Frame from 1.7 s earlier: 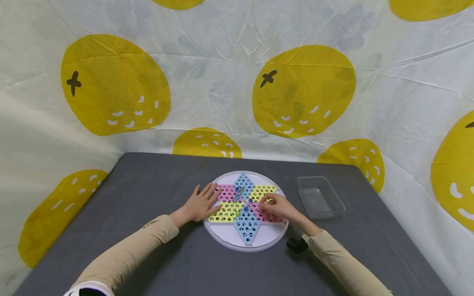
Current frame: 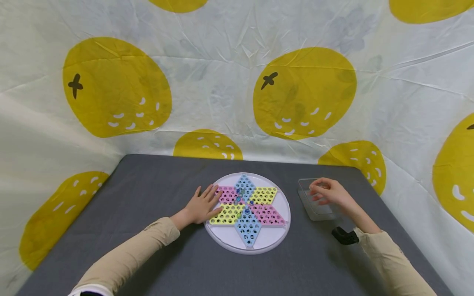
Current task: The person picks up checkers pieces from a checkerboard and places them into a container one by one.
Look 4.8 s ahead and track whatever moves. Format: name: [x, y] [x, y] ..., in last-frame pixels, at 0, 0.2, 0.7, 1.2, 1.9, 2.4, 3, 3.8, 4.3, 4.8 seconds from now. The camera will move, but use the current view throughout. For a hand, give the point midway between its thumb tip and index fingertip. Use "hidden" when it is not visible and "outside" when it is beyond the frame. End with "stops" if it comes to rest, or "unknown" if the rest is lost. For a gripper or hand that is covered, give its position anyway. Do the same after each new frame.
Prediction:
yellow-green glass marble: [310, 192] [316, 193] stops
right hand: [316, 188] [323, 187] [328, 187] [330, 189] [324, 189] [311, 192] [290, 197] [269, 206] [260, 205] [257, 204]

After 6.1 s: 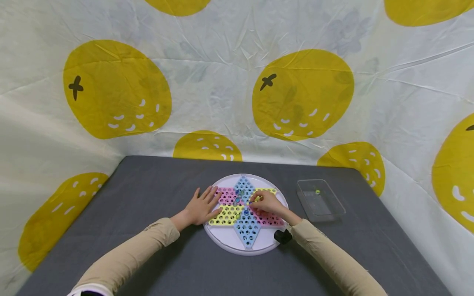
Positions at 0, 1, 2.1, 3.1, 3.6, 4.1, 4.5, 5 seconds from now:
blue glass marble: [250, 204] [255, 204] [275, 204] [309, 196] [323, 195] [326, 193] [325, 192] [312, 192]
right hand: [255, 206] [261, 207] [281, 206] [315, 198] [329, 195] [333, 194] stops

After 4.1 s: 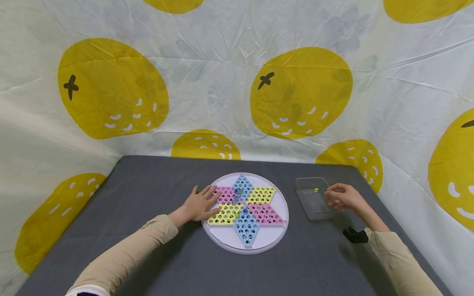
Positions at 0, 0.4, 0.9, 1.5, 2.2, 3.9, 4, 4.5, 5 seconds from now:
blue glass marble: [325, 193] [324, 193] [314, 193] stops
right hand: [332, 193] [332, 192] [332, 192] [331, 193] [325, 191] [282, 198] [279, 198] [268, 196] [257, 196]

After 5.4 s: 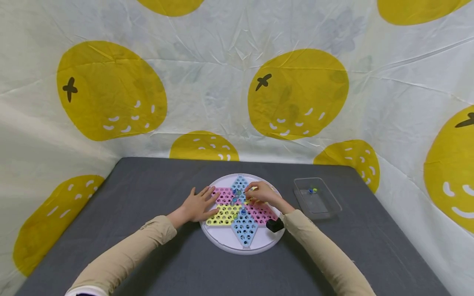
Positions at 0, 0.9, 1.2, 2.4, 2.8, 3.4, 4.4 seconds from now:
clear green glass marble: [238, 192] [239, 192] [239, 192] [241, 193] [245, 194] [252, 197] [275, 198]
right hand: [249, 194] [242, 193] [243, 193] [246, 195] [250, 196] [257, 198] [282, 199]

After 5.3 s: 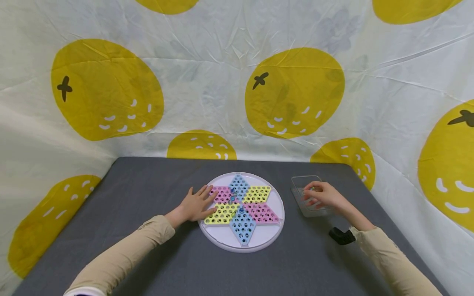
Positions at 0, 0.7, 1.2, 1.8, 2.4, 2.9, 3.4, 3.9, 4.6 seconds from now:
clear green glass marble: [303, 192] [314, 191] [318, 191] [303, 206] stops
right hand: [309, 193] [321, 190] [324, 191] [325, 192] [323, 193] [316, 194] [303, 196] [291, 199] [276, 204]

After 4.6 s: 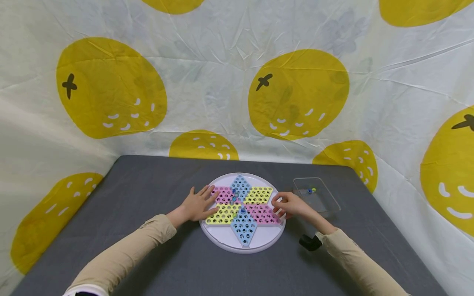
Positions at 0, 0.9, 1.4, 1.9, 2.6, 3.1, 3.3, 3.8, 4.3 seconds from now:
blue glass marble: [243, 210] [243, 210] [243, 210] [243, 210] [243, 209] [244, 208] [245, 208] [251, 207] [260, 209]
right hand: [277, 205] [259, 211] [251, 213] [248, 213] [247, 213] [248, 213] [250, 213] [257, 212] [266, 211]

